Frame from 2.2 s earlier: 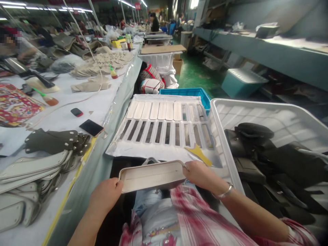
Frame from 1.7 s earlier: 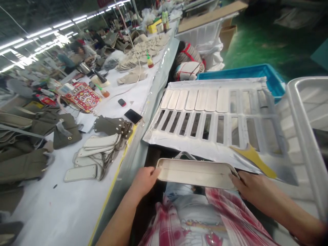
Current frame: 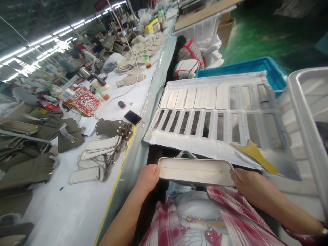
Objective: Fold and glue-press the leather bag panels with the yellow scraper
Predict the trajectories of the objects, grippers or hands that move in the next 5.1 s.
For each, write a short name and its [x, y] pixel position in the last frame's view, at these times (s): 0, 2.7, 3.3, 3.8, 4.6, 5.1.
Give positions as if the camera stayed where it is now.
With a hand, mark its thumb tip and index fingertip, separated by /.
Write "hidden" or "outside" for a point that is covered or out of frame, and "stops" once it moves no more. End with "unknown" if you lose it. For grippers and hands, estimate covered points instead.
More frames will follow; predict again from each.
olive leather bag with cream lining: [195, 172] [196, 174] [187, 172] stops
left hand: [159, 166]/[157, 176] [163, 168]/[158, 164] [218, 195]/[223, 179] [221, 200]/[221, 180] [224, 199]/[221, 181] [226, 199]/[220, 179]
right hand: [239, 181]/[235, 182] [230, 175]/[237, 186] [237, 181]/[236, 185] [236, 169]/[236, 184] [239, 182]/[237, 183] [235, 178]/[235, 183]

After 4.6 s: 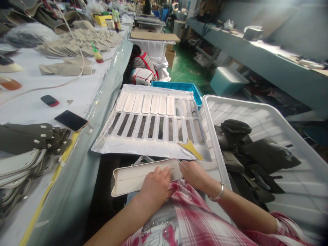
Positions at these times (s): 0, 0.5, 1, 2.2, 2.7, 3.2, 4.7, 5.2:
olive leather bag with cream lining: [146, 177] [144, 177] [146, 177] [147, 172] [153, 179] [158, 185] [146, 177] [148, 176]
left hand: [175, 191]/[172, 175] [176, 190]/[171, 173] [176, 191]/[172, 173] [117, 177]/[116, 180] [161, 166]/[167, 162] [161, 172]/[169, 166] [113, 177]/[127, 169] [114, 177]/[124, 166]
right hand: [184, 172]/[183, 173] [181, 169]/[181, 174] [178, 164]/[181, 168] [172, 166]/[182, 168] [174, 163]/[169, 162] [177, 166]/[179, 172] [132, 168]/[125, 172] [135, 167]/[130, 169]

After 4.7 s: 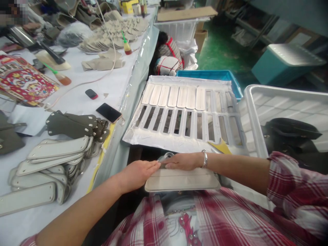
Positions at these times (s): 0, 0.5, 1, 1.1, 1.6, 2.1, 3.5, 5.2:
olive leather bag with cream lining: [181, 179] [184, 178] [188, 183] [185, 181] [185, 180] [186, 179] [184, 177] [186, 182]
left hand: [148, 172]/[160, 166] [149, 172]/[158, 163] [196, 201]/[199, 189] [201, 199]/[202, 189] [200, 194]/[202, 192] [201, 192]/[203, 191] [179, 183]/[178, 186] [152, 185]/[143, 169]
right hand: [168, 168]/[159, 169] [170, 167]/[164, 167] [225, 196]/[221, 183] [221, 197]/[218, 191] [222, 195]/[217, 194] [216, 188]/[222, 190] [186, 182]/[180, 201] [205, 188]/[205, 214]

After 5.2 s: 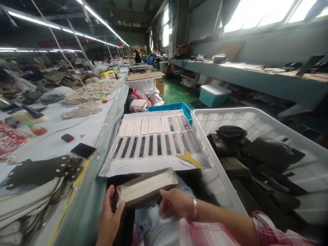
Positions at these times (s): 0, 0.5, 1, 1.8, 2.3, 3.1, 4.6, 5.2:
olive leather bag with cream lining: [148, 189] [150, 186] [156, 186] [149, 183] [147, 186] [149, 186] [151, 190] [150, 186]
yellow scraper: [190, 159] [188, 158] [194, 159] [174, 167] [174, 168] [175, 170] [194, 186] [187, 181]
left hand: [119, 202]/[110, 189] [162, 190]/[156, 171] [170, 191]/[172, 171] [167, 173]/[173, 171] [163, 161]/[167, 177] [167, 168]/[171, 177] [177, 190]/[169, 168] [174, 186]/[171, 162]
right hand: [163, 189]/[163, 210] [190, 165]/[191, 160] [191, 160]/[190, 161] [168, 160]/[174, 166] [167, 162]/[173, 166] [166, 165]/[173, 168] [191, 186]/[190, 188] [182, 181]/[182, 183]

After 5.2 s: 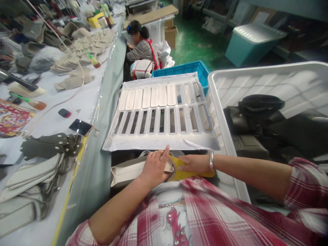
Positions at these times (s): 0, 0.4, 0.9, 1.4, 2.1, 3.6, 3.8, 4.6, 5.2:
yellow scraper: [186, 169] [181, 170] [178, 173] [185, 182] [174, 147] [105, 162] [104, 161] [113, 161] [119, 161]
left hand: [170, 171]/[169, 146] [164, 171]/[168, 148] [158, 176]/[162, 150] [161, 182]/[158, 154] [168, 176]/[160, 155] [98, 182]/[123, 169] [100, 182]/[121, 170] unknown
right hand: [179, 169]/[180, 170] [173, 168]/[177, 170] [167, 168]/[171, 172] [176, 173]/[177, 175] [164, 147]/[168, 149] [94, 172]/[105, 164] [95, 172]/[106, 164] [100, 172]/[111, 165] [104, 167]/[116, 164]

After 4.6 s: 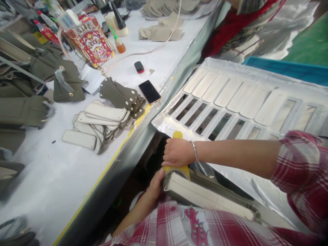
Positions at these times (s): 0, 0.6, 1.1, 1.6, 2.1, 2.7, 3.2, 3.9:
olive leather bag with cream lining: [206, 195] [205, 194] [206, 203] [206, 202] [206, 204] [212, 208] [207, 202] [206, 204]
yellow scraper: [177, 161] [183, 166] [200, 181] [215, 194] [226, 211] [200, 239] [168, 225] [158, 205]
right hand: [163, 165]/[171, 161] [166, 161]/[174, 162] [183, 167]/[190, 172] [203, 173]/[210, 182] [221, 203]/[221, 204] [195, 230]/[194, 229] [169, 211]/[165, 216] [162, 200]/[156, 216]

